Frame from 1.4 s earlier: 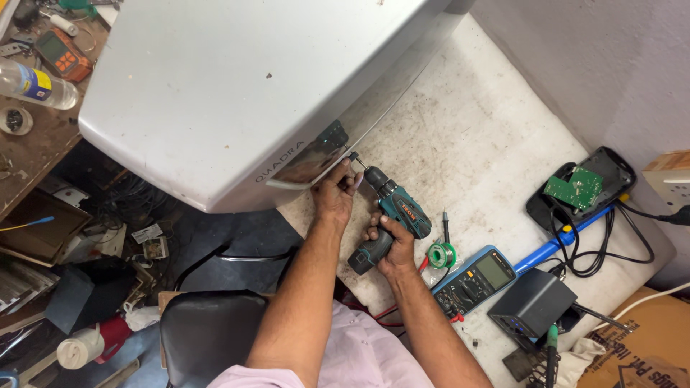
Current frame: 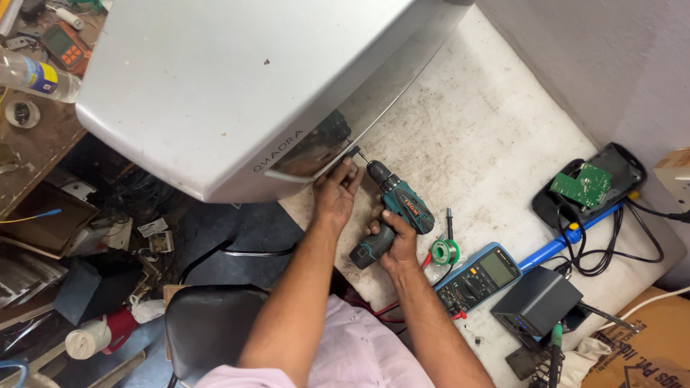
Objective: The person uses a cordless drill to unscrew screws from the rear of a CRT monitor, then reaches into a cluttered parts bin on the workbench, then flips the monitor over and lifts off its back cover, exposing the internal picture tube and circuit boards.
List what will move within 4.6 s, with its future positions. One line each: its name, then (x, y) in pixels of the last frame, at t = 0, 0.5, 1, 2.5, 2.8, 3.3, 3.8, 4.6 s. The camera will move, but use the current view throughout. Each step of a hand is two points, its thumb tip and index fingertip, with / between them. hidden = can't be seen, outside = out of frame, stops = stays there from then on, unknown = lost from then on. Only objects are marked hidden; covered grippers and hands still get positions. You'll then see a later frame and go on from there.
left hand: (351, 159)/(347, 162) (194, 115)/(114, 33) (341, 121)/outside (343, 115)/outside (339, 111)/outside (331, 115)/outside (327, 117)/outside (354, 192)/(358, 198)

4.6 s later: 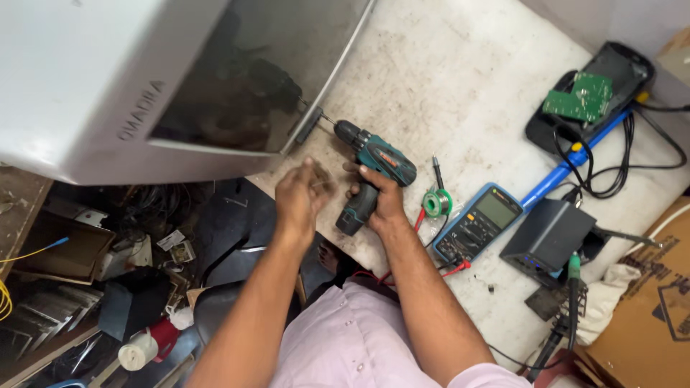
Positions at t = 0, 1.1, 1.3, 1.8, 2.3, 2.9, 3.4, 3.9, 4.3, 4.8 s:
teal cordless drill: (377, 164) (377, 163) (377, 162) (376, 161) (377, 161) (376, 160) (378, 162) (379, 163) (382, 167) (396, 187)
left hand: (315, 152)/(322, 159) (300, 132)/(304, 128) (300, 133)/(302, 130) (300, 132)/(300, 128) (300, 130)/(301, 127) (300, 128)/(300, 125) (301, 130)/(303, 127) (303, 130)/(306, 127) (302, 131)/(303, 130) (294, 143)/(297, 137)
right hand: (363, 170)/(357, 159) (363, 169)/(356, 158) (363, 169)/(357, 159) (362, 169)/(356, 158) (363, 167)/(356, 158) (360, 166)/(354, 156) (362, 166)/(355, 156) (362, 165)/(355, 154) (367, 170)/(360, 157) (381, 189)/(377, 175)

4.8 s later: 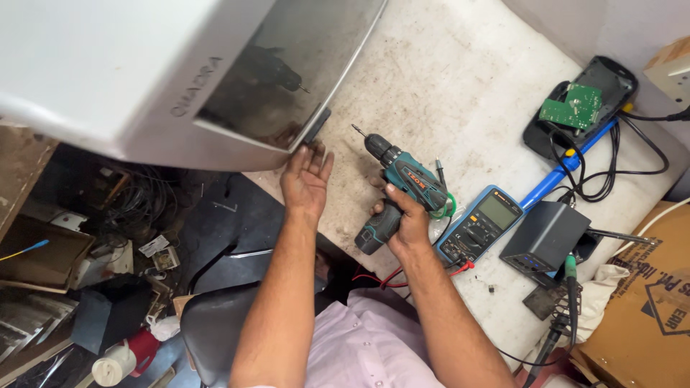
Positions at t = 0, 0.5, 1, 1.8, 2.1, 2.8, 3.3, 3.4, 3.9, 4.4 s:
teal cordless drill: (408, 185) (370, 191) (339, 193) (294, 189) (282, 184) (256, 172) (238, 165) stops
left hand: (303, 141)/(306, 135) (256, 298)/(261, 274) (220, 322)/(223, 297) (55, 263)/(52, 244) outside outside outside outside outside outside
right hand: (390, 188)/(384, 175) (372, 224)/(388, 178) (351, 219)/(362, 168) (275, 104)/(269, 103) (189, 137)/(199, 134) (102, 177)/(121, 167) (95, 180)/(116, 172) (109, 187)/(132, 181) (110, 195)/(134, 191) (115, 203)/(140, 198)

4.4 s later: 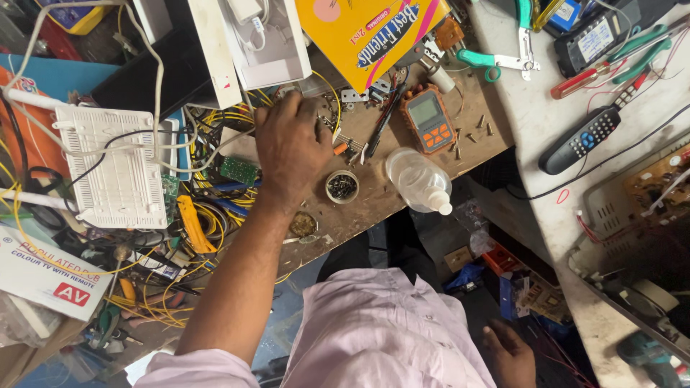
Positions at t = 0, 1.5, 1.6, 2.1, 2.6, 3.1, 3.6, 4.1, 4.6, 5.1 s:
black marker pen: (378, 129) (378, 129) (378, 129) (378, 129) (373, 113) (386, 128) (390, 146) stops
yellow Best Friends notebook: (369, 27) (369, 27) (369, 27) (369, 27) (369, 27) (369, 27) (359, 34) (329, 40) stops
red and black wire lead: (392, 99) (392, 99) (392, 99) (370, 93) (369, 96) (382, 100) (396, 105) stops
left hand: (322, 127)/(317, 102) (371, 123)/(378, 105) (378, 112)/(388, 87) (354, 114)/(355, 98) (376, 132)/(360, 131) (369, 125)/(364, 100) (366, 107)/(367, 79) (380, 100)/(372, 94) (357, 91)/(353, 82) (367, 81)/(369, 68)

